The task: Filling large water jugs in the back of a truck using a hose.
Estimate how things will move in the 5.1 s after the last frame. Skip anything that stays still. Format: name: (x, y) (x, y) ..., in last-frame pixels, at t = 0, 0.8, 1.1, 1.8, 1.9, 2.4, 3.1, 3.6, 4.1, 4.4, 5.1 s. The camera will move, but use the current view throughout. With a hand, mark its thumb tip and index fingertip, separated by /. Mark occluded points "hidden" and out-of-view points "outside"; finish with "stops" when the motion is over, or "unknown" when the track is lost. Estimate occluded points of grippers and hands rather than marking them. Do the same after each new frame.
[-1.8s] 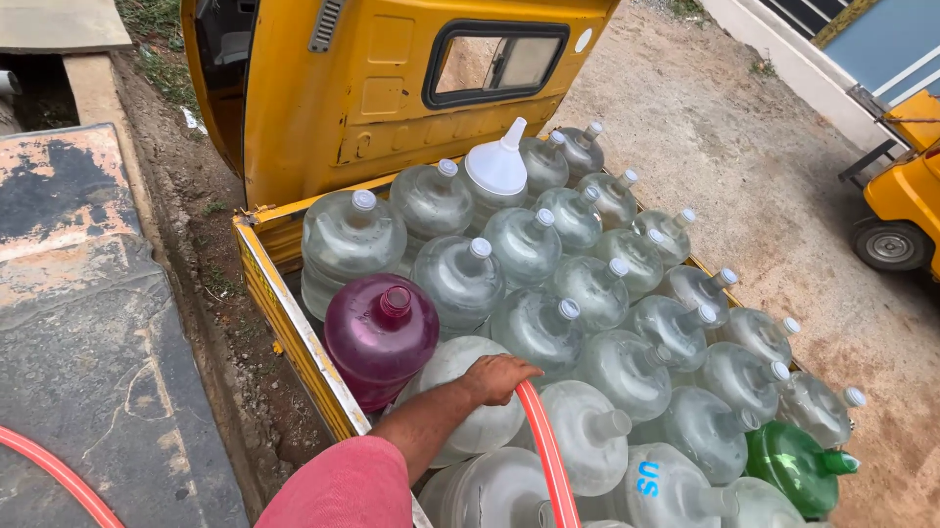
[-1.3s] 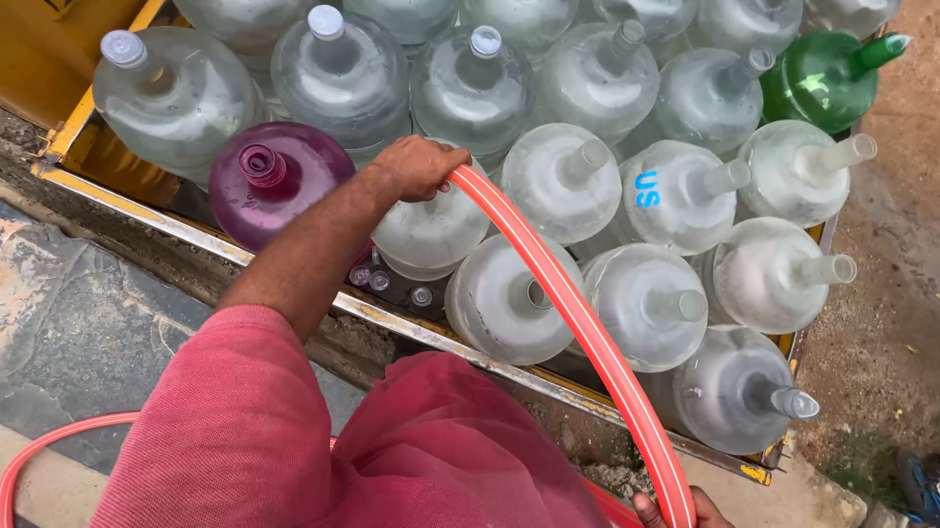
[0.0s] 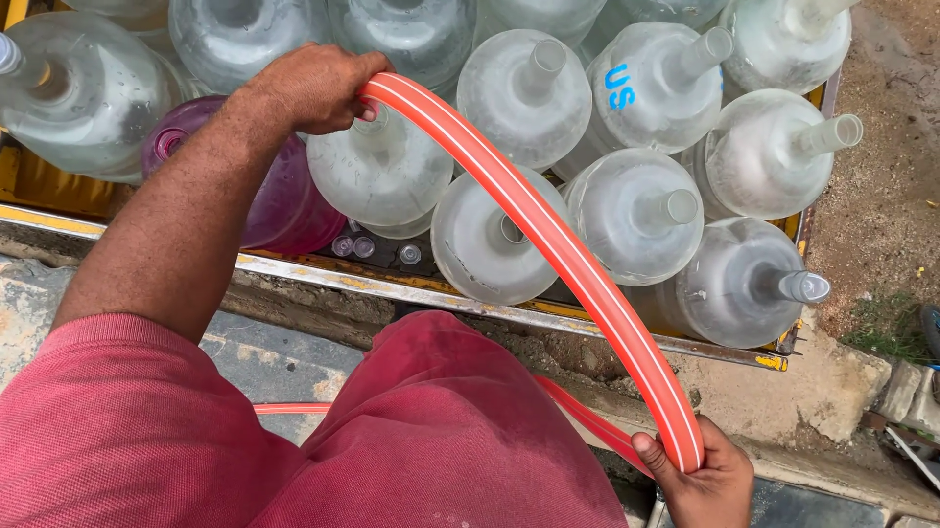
orange hose with white stripes: (566, 252) (561, 260) (563, 260) (565, 235) (566, 229) (568, 230) (503, 268) (499, 276) (496, 269) (496, 273) (499, 277)
left hand: (376, 117)/(381, 79) (384, 139)/(393, 100) (387, 141)/(396, 102) (386, 121)/(397, 84) (388, 115)/(397, 77) (388, 111)/(397, 72) (373, 142)/(371, 109) (371, 143)/(369, 110) (371, 149)/(368, 115) stops
right hand: (640, 440)/(654, 429) (631, 426)/(645, 427) (630, 426)/(643, 426) (636, 424)/(648, 417) (637, 425)/(650, 413) (635, 426)/(648, 415) (574, 439)/(588, 441) (570, 447)/(585, 445) (569, 442)/(583, 439) stops

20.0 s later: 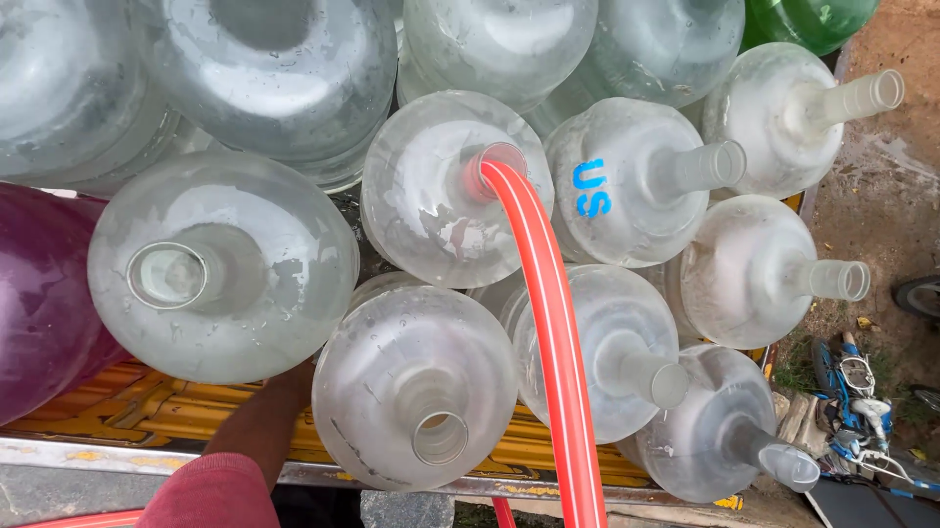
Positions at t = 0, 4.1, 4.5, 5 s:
left hand: (335, 378)/(327, 370) (509, 235)/(538, 210) (520, 237)/(537, 211) (509, 234)/(531, 208)

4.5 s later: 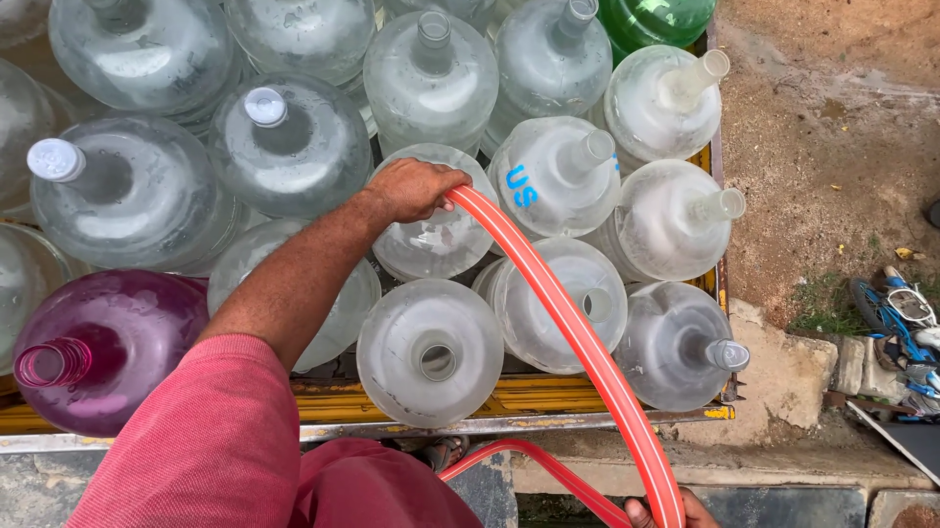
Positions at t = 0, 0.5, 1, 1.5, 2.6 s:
orange hose with white stripes: (577, 331) (569, 336) (537, 348) (529, 357) (525, 363)
left hand: (453, 209)/(463, 189) (449, 211)/(461, 189) (424, 211)/(451, 191) (442, 204)/(448, 192) (447, 209)/(449, 192)
right hand: (639, 497)/(652, 500) (621, 498)/(635, 499) (575, 510)/(588, 507) (567, 523)/(579, 516) (559, 518)/(572, 508)

